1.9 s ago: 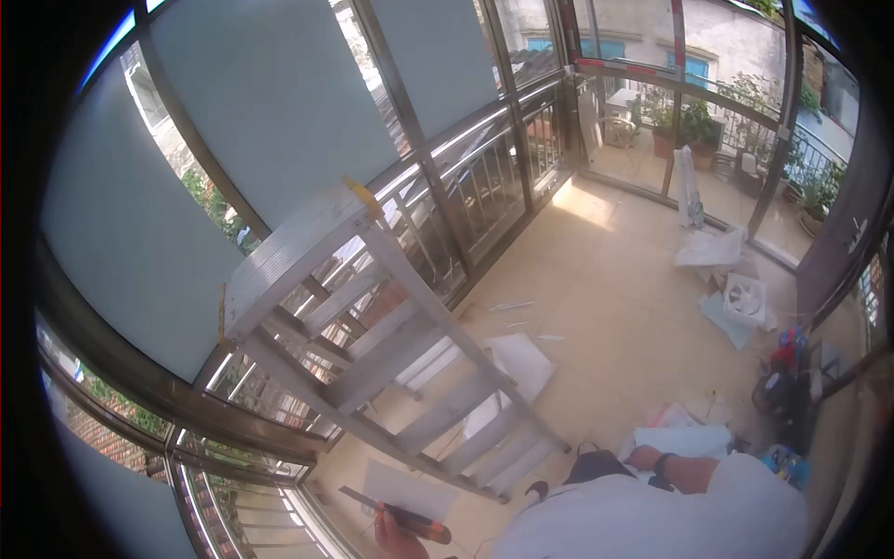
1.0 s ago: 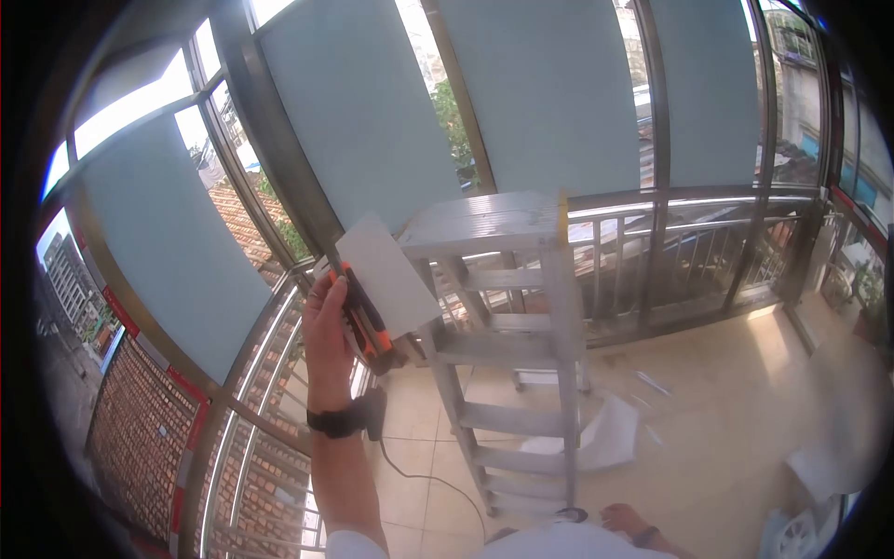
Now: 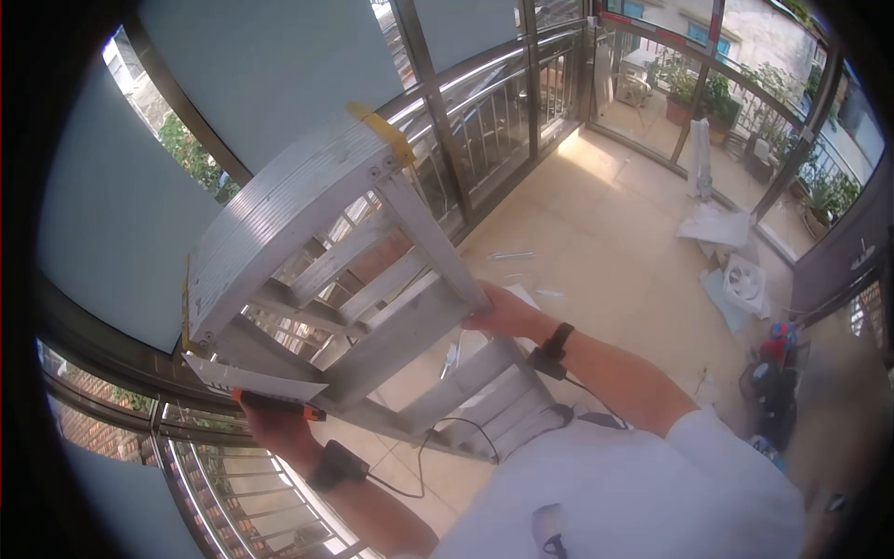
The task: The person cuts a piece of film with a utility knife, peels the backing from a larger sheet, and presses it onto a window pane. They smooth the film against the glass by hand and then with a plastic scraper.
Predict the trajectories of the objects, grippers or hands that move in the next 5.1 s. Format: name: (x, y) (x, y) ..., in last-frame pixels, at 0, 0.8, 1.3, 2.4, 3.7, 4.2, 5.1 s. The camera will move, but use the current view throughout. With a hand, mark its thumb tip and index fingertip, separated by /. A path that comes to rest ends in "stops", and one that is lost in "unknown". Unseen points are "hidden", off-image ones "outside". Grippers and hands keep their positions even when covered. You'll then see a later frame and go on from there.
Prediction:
aluminium stepladder: (384, 328) (558, 225) (739, 101) (691, 52) (661, 35) (650, 38) (648, 50)
orange and black utility knife: (272, 402) hidden hidden hidden (631, 8) (622, 12) (619, 8)
white slotted plastic scraper: (254, 380) hidden hidden (629, 30) (635, 5) (628, 11) (624, 4)
left hand: (243, 403)/(248, 375) (278, 301)/(284, 266) (554, 92)/(544, 74) (631, 28)/(626, 25) outside/(631, 0) (618, 5)/(623, 6) (614, 2)/(617, 2)
right hand: (465, 322)/(462, 291) (521, 308)/(528, 288) (654, 212)/(648, 198) (702, 107)/(705, 101) (681, 61)/(683, 62) (671, 61)/(674, 61) (668, 63)/(673, 64)

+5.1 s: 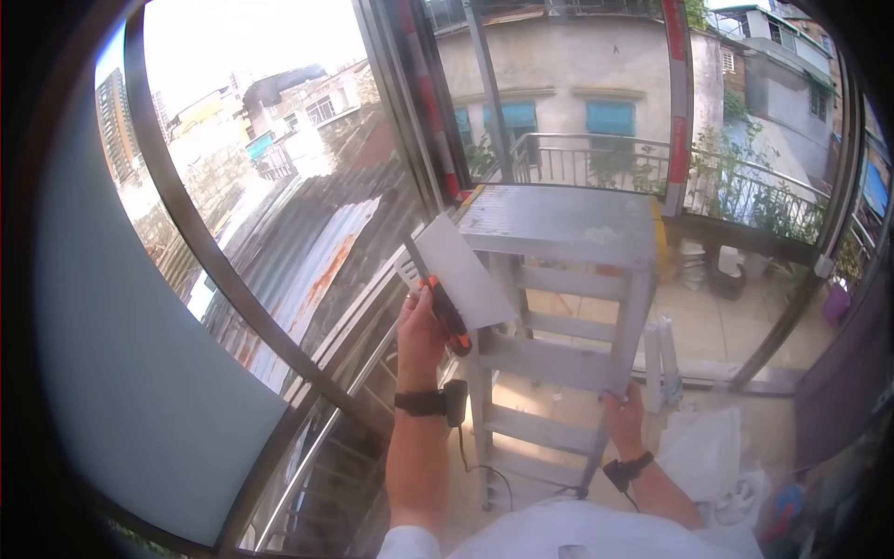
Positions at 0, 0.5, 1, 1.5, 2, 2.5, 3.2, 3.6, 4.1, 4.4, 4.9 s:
orange and black utility knife: (441, 305) (483, 445) (557, 221) (565, 350) (586, 519) (586, 525) (455, 501) (347, 366) (332, 326) (334, 323) (330, 314)
white slotted plastic scraper: (457, 274) (483, 408) (578, 208) (570, 296) (572, 474) (567, 474) (551, 473) (488, 439) (461, 413) (453, 408) (453, 372)
left hand: (421, 288)/(435, 276) (449, 419)/(457, 403) (559, 177)/(555, 187) (538, 297)/(551, 286) (547, 492)/(532, 492) (579, 519)/(543, 498) (462, 506)/(450, 516) (353, 383)/(346, 370) (336, 338)/(335, 333) (336, 342)/(332, 330) (429, 381)/(437, 369)
right hand: (607, 398)/(620, 384) (618, 468)/(620, 461) (650, 512)/(651, 503) (681, 526)/(681, 525) (600, 505)/(581, 508) (591, 499)/(566, 502) (581, 496)/(561, 502) (513, 467)/(500, 464) (479, 445)/(473, 441) (470, 438)/(464, 434) (467, 423)/(455, 416)

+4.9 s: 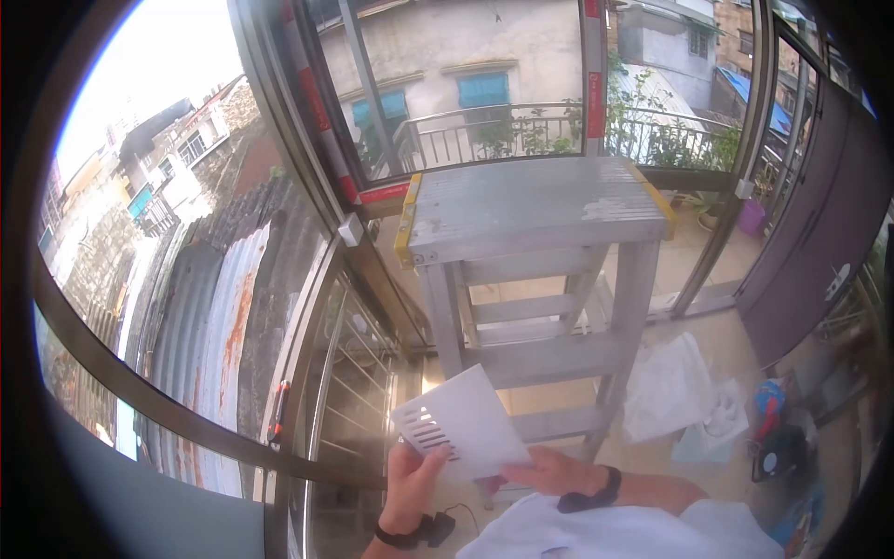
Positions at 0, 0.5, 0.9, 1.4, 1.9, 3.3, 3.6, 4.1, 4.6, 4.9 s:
white slotted plastic scraper: (461, 425) (603, 184) hidden hidden hidden hidden hidden hidden hidden hidden
left hand: (444, 450)/(440, 429) (532, 212)/(553, 170) (701, 263)/(697, 244) (747, 495)/(751, 487) outside/(740, 556) outside outside outside outside outside
right hand: (505, 474)/(483, 470) (611, 479)/(594, 460) (692, 510)/(687, 503) outside outside unknown

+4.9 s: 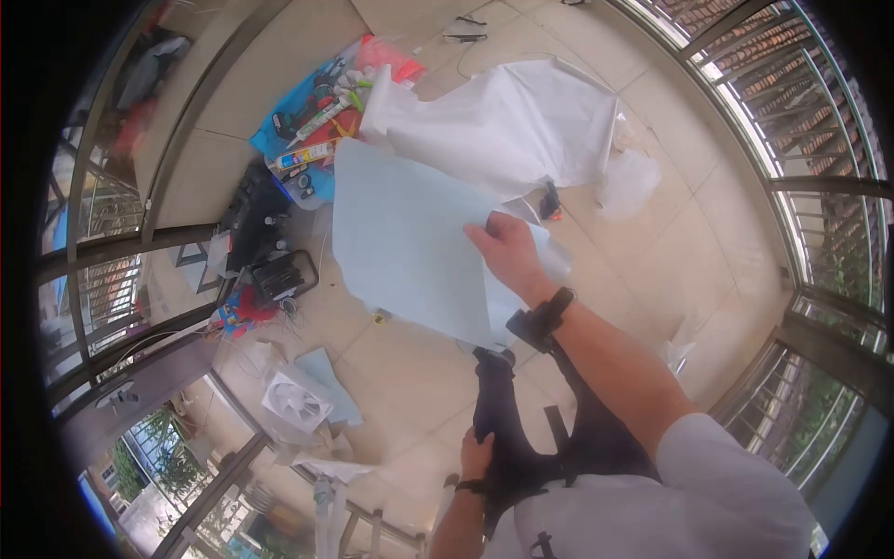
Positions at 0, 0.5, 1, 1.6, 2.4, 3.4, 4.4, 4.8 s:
light blue film sheet with white backing: (426, 252) (348, 271) outside outside outside outside outside outside
left hand: (493, 434)/(473, 426) (452, 462)/(439, 452) (428, 487)/(420, 480) outside unknown
right hand: (469, 230)/(487, 245) (126, 224)/(182, 199) unknown

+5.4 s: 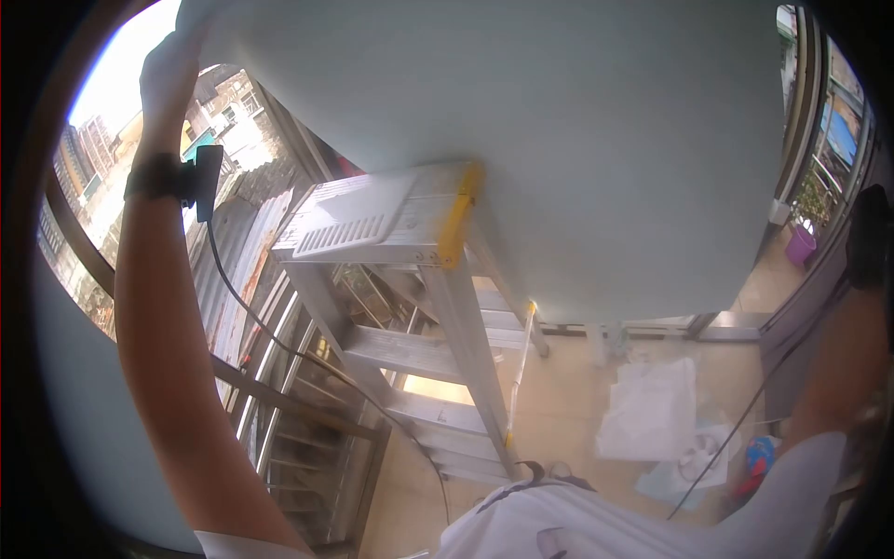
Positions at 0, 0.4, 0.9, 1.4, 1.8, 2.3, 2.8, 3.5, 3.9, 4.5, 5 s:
light blue film sheet with white backing: (559, 126) (449, 76) (414, 311) (414, 315) (413, 276) stops
left hand: (196, 37)/(198, 28) (85, 189)/(84, 168) (121, 401)/(115, 392) (246, 478)/(242, 468) outside outside outside outside (320, 525)/(329, 517) (312, 437)/(322, 433) (288, 392)/(296, 370)

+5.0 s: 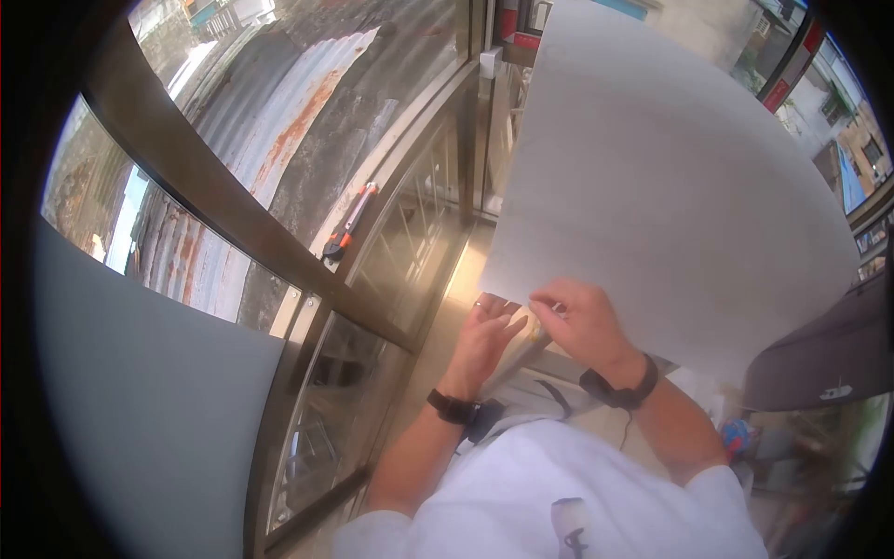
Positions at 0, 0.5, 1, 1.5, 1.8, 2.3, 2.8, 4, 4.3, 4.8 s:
left hand: (510, 317)/(508, 279) (522, 313)/(500, 262) (536, 320)/(537, 296) (541, 325)/(543, 301) (542, 328)/(545, 306) (549, 324)/(551, 306) (545, 324)/(558, 310) (536, 332)/(536, 318) (528, 333)/(530, 318) (520, 334)/(521, 321)
right hand: (539, 308)/(537, 298) (528, 293)/(519, 292) (553, 307)/(537, 302) (553, 317)/(537, 312) (556, 312)/(539, 312) (565, 311)/(548, 313) (562, 312)/(549, 313) (550, 324)/(542, 324) (545, 328)/(540, 328) (538, 331)/(532, 329)

